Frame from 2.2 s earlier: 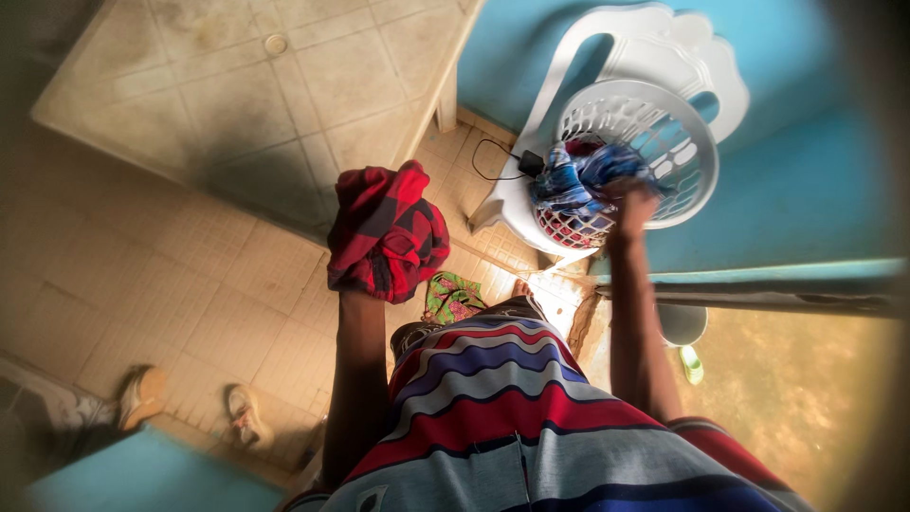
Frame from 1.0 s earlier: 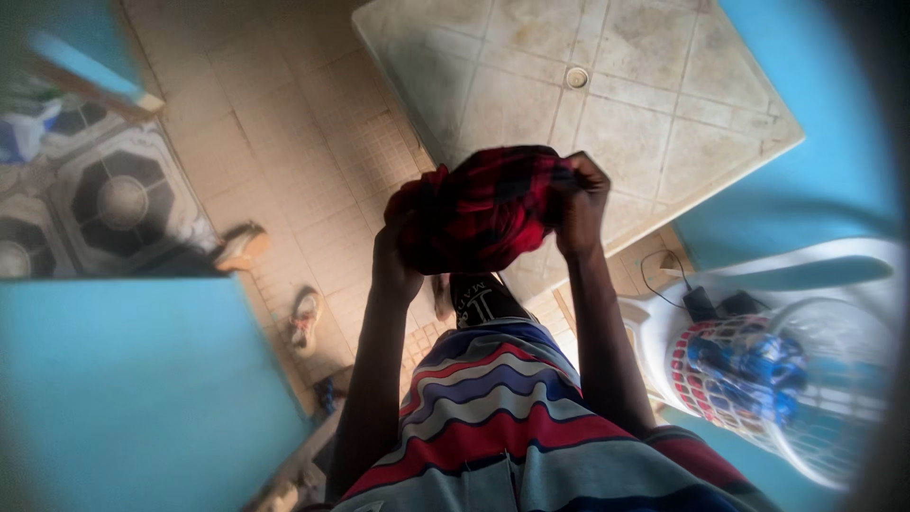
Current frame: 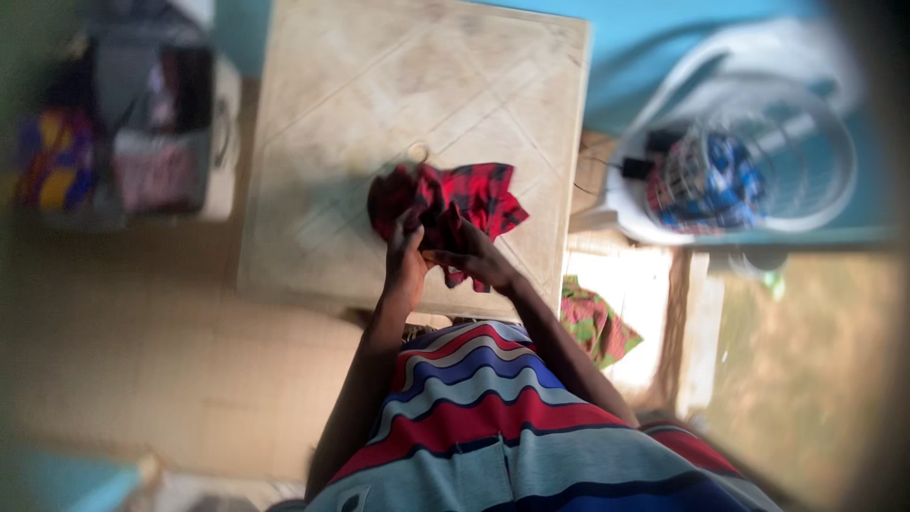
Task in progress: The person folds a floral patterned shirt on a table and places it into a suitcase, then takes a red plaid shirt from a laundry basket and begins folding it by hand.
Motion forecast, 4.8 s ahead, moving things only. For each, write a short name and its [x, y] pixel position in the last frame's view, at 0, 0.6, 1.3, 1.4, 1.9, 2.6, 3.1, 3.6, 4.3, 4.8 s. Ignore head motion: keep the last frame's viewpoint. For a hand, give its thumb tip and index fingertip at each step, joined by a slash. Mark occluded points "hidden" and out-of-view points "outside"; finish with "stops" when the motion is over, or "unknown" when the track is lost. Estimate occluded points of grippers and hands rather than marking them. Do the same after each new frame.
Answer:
red and black plaid shirt: [452, 210] [422, 231] [465, 264] [476, 257] [481, 239] [467, 209] [455, 213] [456, 218] [488, 199] [480, 204]
left hand: [420, 230]/[419, 209] [386, 225]/[389, 216] [435, 252]/[425, 241] [431, 259]/[419, 249] [441, 238]/[439, 230] [403, 197]/[402, 202] [385, 160]/[392, 168] [417, 178]/[419, 166] [399, 284]/[355, 289] [429, 260]/[403, 256]
right hand: [441, 259]/[442, 235] [441, 214]/[445, 214] [486, 243]/[469, 235] [512, 241]/[495, 230] [543, 207]/[535, 192] [540, 161]/[534, 175] [532, 166]/[531, 182] [525, 165]/[522, 181] [530, 145]/[523, 154] [525, 142]/[518, 150]

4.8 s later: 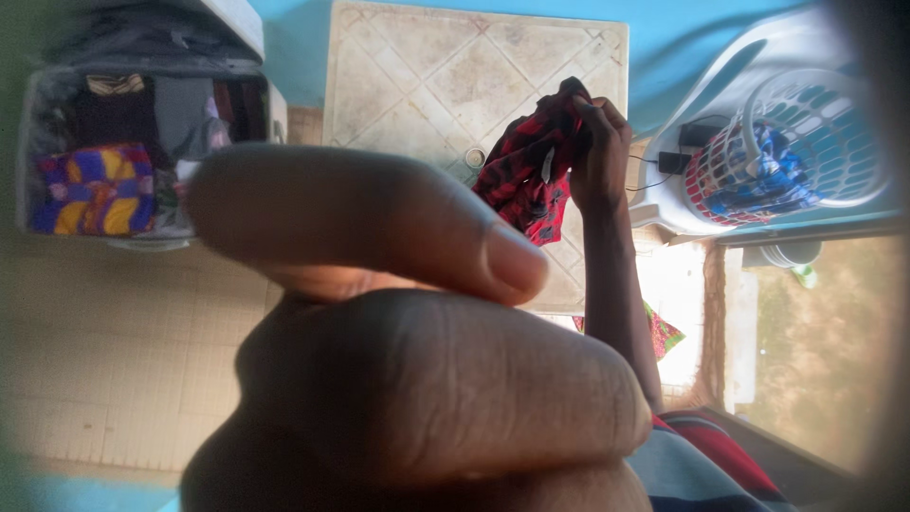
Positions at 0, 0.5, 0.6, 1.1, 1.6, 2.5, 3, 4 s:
red and black plaid shirt: [533, 168] [552, 124] [538, 195] [495, 167] [496, 180] [525, 194] [528, 180] [539, 172]
left hand: [505, 217]/[477, 215] [561, 283]/[529, 255] [550, 198]/[524, 177] [483, 107]/[498, 117] [487, 99]/[514, 122] [480, 205]/[478, 187] [535, 250]/[521, 242] [547, 237]/[573, 226]
right hand: [581, 101]/[573, 110] [578, 102]/[568, 114] [575, 103]/[565, 117] [464, 212]/[450, 198] [519, 183]/[513, 162] [502, 180]/[500, 160] [544, 148]/[523, 126] [513, 166]/[495, 151]

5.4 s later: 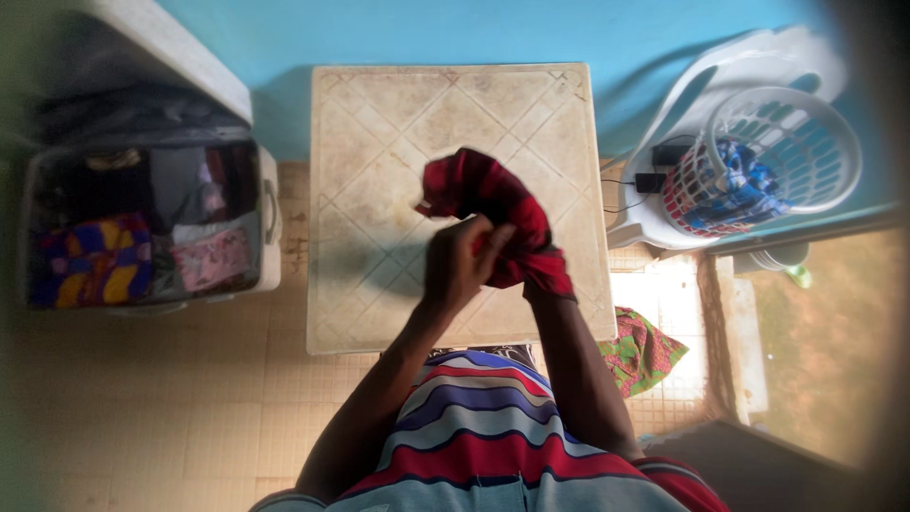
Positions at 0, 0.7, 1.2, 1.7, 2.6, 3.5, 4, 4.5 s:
red and black plaid shirt: [498, 210] [432, 231] [428, 231] [483, 211] [506, 217] [469, 229] [495, 221] [466, 208]
left hand: [516, 230]/[493, 238] [356, 133]/[353, 157] [407, 152]/[412, 168] [485, 234]/[471, 191] [446, 228]/[423, 204] [482, 210]/[436, 158] [506, 239]/[510, 220] [526, 266]/[515, 247]
right hand: [466, 193]/[460, 156] [516, 284]/[497, 259] [477, 248]/[484, 194] [489, 178]/[484, 195] [564, 165]/[554, 163] [505, 215]/[488, 215] [457, 237]/[459, 216] [449, 221]/[442, 215]

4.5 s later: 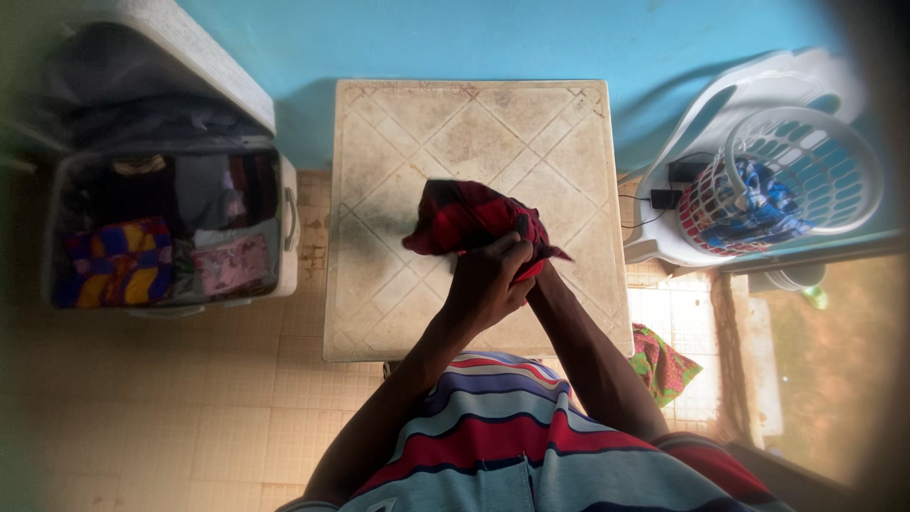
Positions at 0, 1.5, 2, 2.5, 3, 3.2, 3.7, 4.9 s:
red and black plaid shirt: [476, 220] [487, 225] [492, 225] [483, 259] [461, 269] [460, 256] [481, 262] [493, 242]
left hand: [533, 279]/[523, 260] [531, 274]/[522, 264] [550, 271]/[535, 274] [436, 212]/[443, 221] [407, 203]/[420, 214] [407, 201]/[421, 208] [449, 218]/[453, 213] [441, 182]/[441, 188]
right hand: [460, 232]/[453, 227] [462, 222]/[442, 229] [462, 213]/[437, 225] [463, 234]/[449, 234] [471, 269]/[456, 253] [472, 267]/[462, 245] [495, 227]/[468, 228] [524, 261]/[513, 231]

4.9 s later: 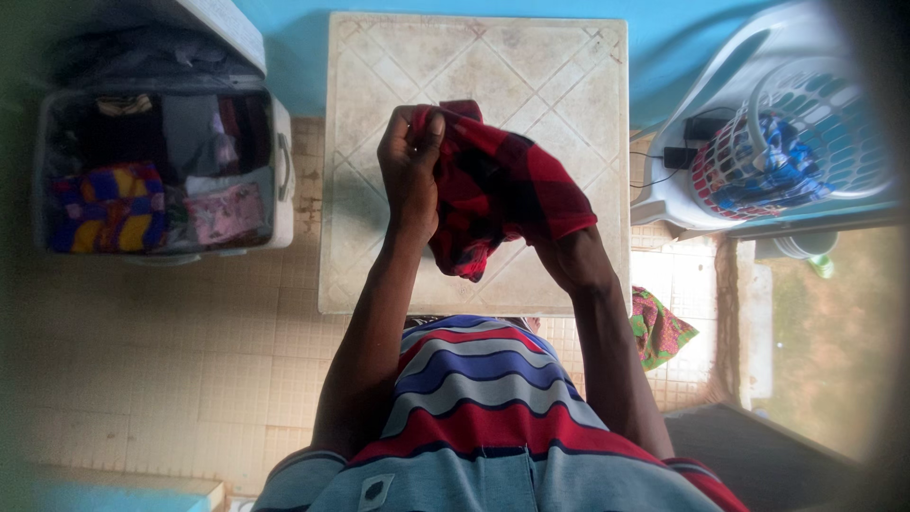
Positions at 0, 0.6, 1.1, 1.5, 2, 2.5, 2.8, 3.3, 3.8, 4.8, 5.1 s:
red and black plaid shirt: [498, 188] [485, 197] [474, 157] [475, 171] [511, 168] [512, 196] [507, 189] [509, 197] [505, 202] stops
left hand: [441, 119]/[441, 126] [387, 108]/[392, 112] [356, 116]/[367, 114] [364, 114]/[367, 114] [512, 159]/[482, 120] [503, 156]/[509, 136] [495, 150]/[481, 139] [486, 161]/[476, 152] [496, 178]/[496, 169] [502, 174]/[506, 172] [504, 178]/[508, 176]
right hand: [530, 209]/[520, 176] [595, 243]/[601, 211] [690, 149]/[721, 133] [679, 130]/[701, 116] [613, 136]/[629, 123] [596, 142]/[599, 130] [546, 196]/[542, 198] [548, 185]/[549, 177] [537, 188]/[540, 177] [530, 183]/[530, 176] [527, 186]/[526, 176]

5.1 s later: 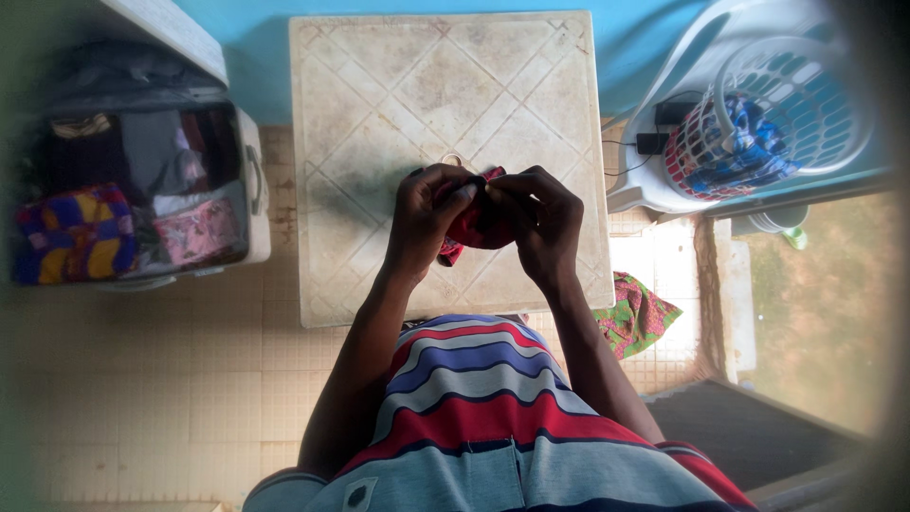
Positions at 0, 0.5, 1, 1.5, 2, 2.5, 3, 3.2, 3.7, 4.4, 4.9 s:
left hand: [472, 188]/[476, 185] [471, 196]/[471, 181] [470, 199]/[471, 189] [473, 199]/[478, 196] [464, 188]/[471, 193] [475, 208]/[476, 199] [476, 208]/[477, 198] [475, 211]/[475, 198] [475, 219]/[477, 194] [479, 220]/[478, 198] [467, 215]/[465, 204]
right hand: [496, 195]/[493, 185] [489, 198]/[488, 190] [485, 194]/[490, 188] [490, 209]/[493, 199] [486, 211]/[487, 203] [495, 204]/[489, 202] [494, 206]/[487, 201] [495, 206]/[497, 188] [489, 210]/[504, 177] [486, 213]/[483, 207] [482, 216]/[487, 210]

